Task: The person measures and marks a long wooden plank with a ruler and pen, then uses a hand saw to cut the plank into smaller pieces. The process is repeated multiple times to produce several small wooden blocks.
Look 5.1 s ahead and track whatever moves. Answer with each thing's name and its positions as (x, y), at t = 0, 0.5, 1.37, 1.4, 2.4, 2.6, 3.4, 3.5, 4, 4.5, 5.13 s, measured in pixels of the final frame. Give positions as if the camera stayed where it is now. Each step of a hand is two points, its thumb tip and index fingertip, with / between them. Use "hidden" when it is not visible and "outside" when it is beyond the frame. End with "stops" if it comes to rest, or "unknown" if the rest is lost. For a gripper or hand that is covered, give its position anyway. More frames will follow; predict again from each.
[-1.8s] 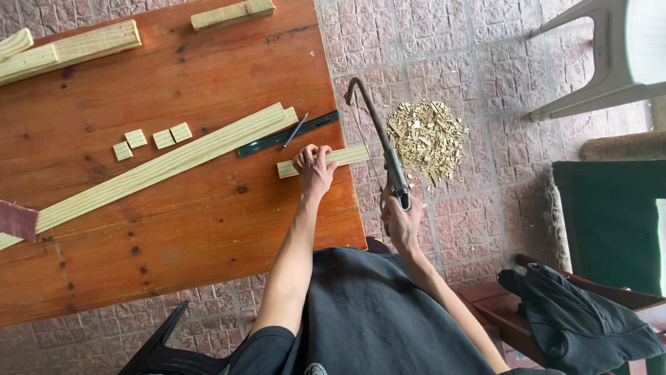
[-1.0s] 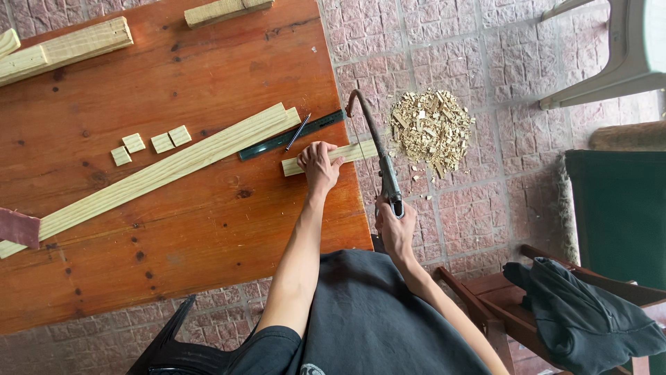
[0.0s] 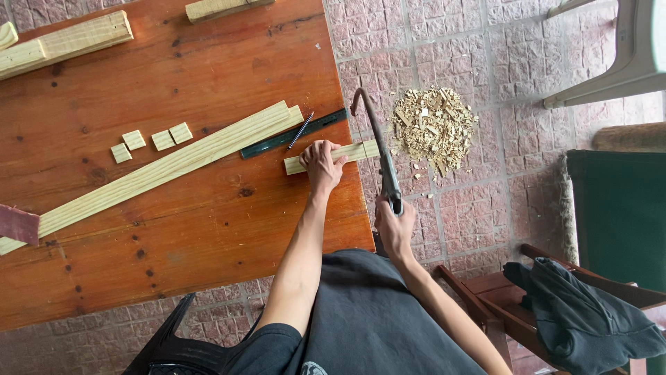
metal hacksaw: (379, 148) (369, 119) (369, 120) (372, 123) (366, 115) (365, 113) (371, 130) (369, 122) (368, 119) (370, 123) (369, 115)
left hand: (346, 157)/(335, 150) (346, 158)/(334, 151) (348, 159)/(334, 154) (348, 159)/(335, 154) (352, 160)/(355, 138) stops
right hand: (378, 200)/(376, 213) (368, 154)/(368, 165) (369, 154)/(369, 167) (369, 156)/(369, 169) (367, 146)/(366, 162) (366, 145)/(364, 160) (371, 155)/(370, 170) (370, 155)/(369, 170) (369, 149)/(368, 167) (371, 152)/(370, 166) (368, 143)/(366, 158)

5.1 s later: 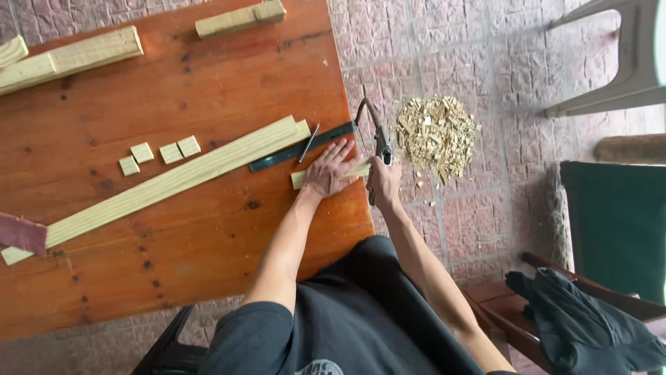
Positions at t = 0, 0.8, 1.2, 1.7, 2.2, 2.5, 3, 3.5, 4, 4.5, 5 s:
metal hacksaw: (376, 133) (373, 129) (382, 157) (372, 136) (381, 153) (373, 137) (385, 152) (372, 132) (373, 136) (378, 142) (375, 145)
right hand: (375, 160)/(373, 175) (375, 156)/(372, 174) (381, 192)/(379, 207) (372, 160)/(372, 171) (379, 182)/(379, 196) (372, 157)/(372, 169) (383, 182)/(386, 198) (371, 157)/(372, 170) (374, 167)/(375, 179) (376, 173)/(377, 186) (373, 175)/(374, 188)

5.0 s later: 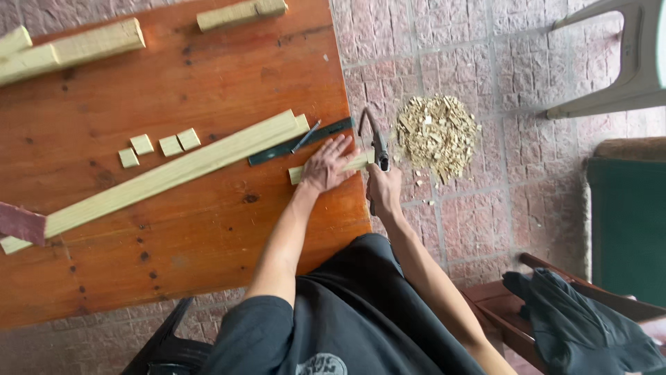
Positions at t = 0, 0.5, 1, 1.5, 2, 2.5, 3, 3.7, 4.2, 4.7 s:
metal hacksaw: (375, 141) (376, 137) (377, 149) (374, 142) (372, 135) (376, 142) (369, 136) (376, 171) (401, 164) (365, 163)
short wooden plank: (335, 167) (338, 166) (337, 173) (335, 170) (336, 168) (336, 168) (333, 167) (330, 171) (323, 175) (321, 180)
left hand: (358, 175)/(359, 153) (358, 173)/(359, 153) (357, 176)/(359, 155) (356, 174)/(359, 154) (357, 175)/(359, 153) (357, 174)/(359, 154) (356, 173)/(359, 152) (357, 175)/(360, 153) (350, 177)/(353, 153) (329, 187)/(326, 168)
right hand: (372, 171)/(373, 183) (374, 167)/(373, 180) (372, 176)/(374, 190) (374, 169)/(374, 182) (370, 154)/(370, 164) (373, 163)/(372, 173) (369, 156)/(370, 166) (370, 182)/(370, 194) (403, 198)/(407, 214) (371, 233)/(381, 238)

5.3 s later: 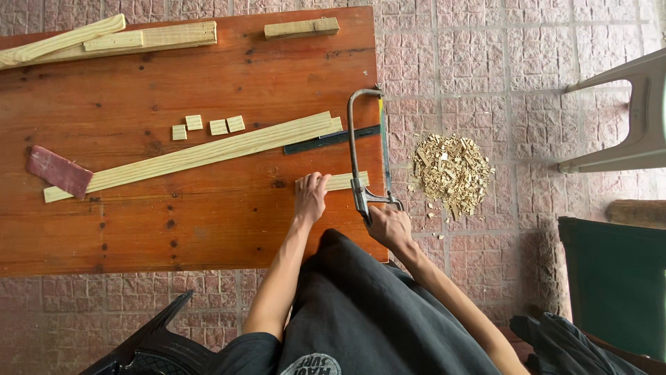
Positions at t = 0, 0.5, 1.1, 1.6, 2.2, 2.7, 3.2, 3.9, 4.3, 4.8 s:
metal hacksaw: (369, 154) (356, 156) (336, 161) (337, 160) (343, 114) (342, 111) stops
short wooden plank: (332, 182) (297, 193) (283, 200) (285, 197) stops
green ruler: (333, 140) (333, 140) (333, 140) (333, 140) (333, 140) (330, 146) (304, 182) (297, 184) stops
dark pen: (337, 133) (337, 133) (337, 133) (337, 133) (337, 133) (337, 133) (305, 173) (296, 179) (298, 180) (323, 171)
left hand: (325, 190)/(329, 176) (290, 203)/(293, 186) (281, 208)/(280, 190) (287, 201)/(284, 187) (305, 193)/(303, 184) (322, 165)/(318, 146) (288, 188)/(289, 180) (278, 187)/(275, 181) (273, 188)/(271, 180) (259, 184)/(252, 175)
right hand: (368, 224)/(375, 221) (331, 225)/(348, 217) (319, 226)/(332, 220) (332, 232)/(333, 216) (360, 185)/(355, 175) (360, 181)/(354, 173) (353, 177)/(347, 165) (301, 175)/(300, 172) (308, 180)/(306, 173) (315, 182)/(320, 174)

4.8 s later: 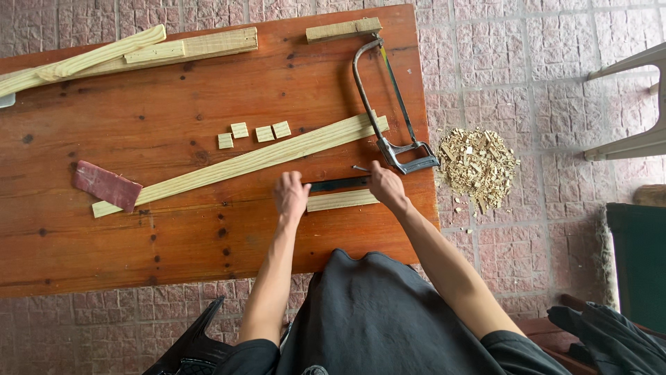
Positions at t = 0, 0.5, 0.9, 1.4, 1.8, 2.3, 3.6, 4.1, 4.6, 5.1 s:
short wooden plank: (343, 199) (343, 199) (343, 199) (346, 199) (388, 196) (402, 194) (409, 194) stops
green ruler: (341, 183) (342, 185) (377, 202) (425, 204) (449, 201) (458, 194) (477, 191) stops
dark pen: (366, 170) (401, 176) (426, 193) (433, 196) (452, 193) (460, 185) (465, 180) stops
left hand: (310, 186)/(303, 177) (298, 185)/(287, 182) (332, 195)/(333, 196) (370, 201)/(362, 197) (393, 205)/(396, 194) (410, 201)/(407, 186) (428, 200)/(418, 197) stops
right hand: (367, 182)/(372, 173) (387, 181)/(391, 183) (411, 201)/(419, 192) (416, 202)/(422, 204) (438, 198)/(444, 200) (447, 193)/(453, 195) (448, 194)/(457, 195) (449, 194)/(458, 196) (449, 195)/(458, 196) (450, 192)/(459, 189)

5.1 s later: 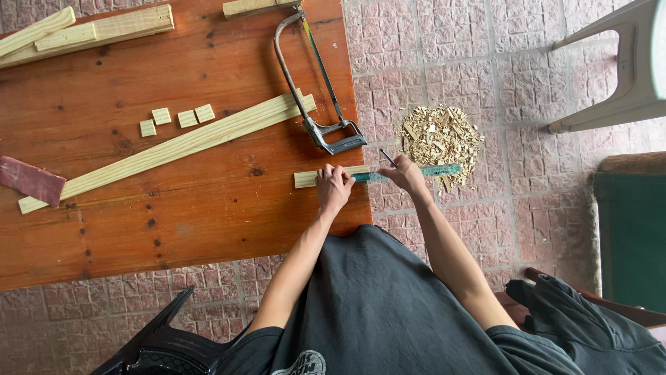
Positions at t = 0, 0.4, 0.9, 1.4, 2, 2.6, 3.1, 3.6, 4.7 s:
dark pen: (389, 159) (383, 155) (374, 166) (372, 168) (373, 166) (373, 166) (373, 167) (388, 174) (388, 179)
right hand: (376, 172)/(388, 169) (373, 147)/(365, 160) (357, 172)/(359, 167) (360, 174)/(361, 171) (358, 169)/(361, 166) (357, 169)/(362, 166) (357, 169)/(362, 166) (381, 167)/(378, 162) (380, 181)/(385, 180)

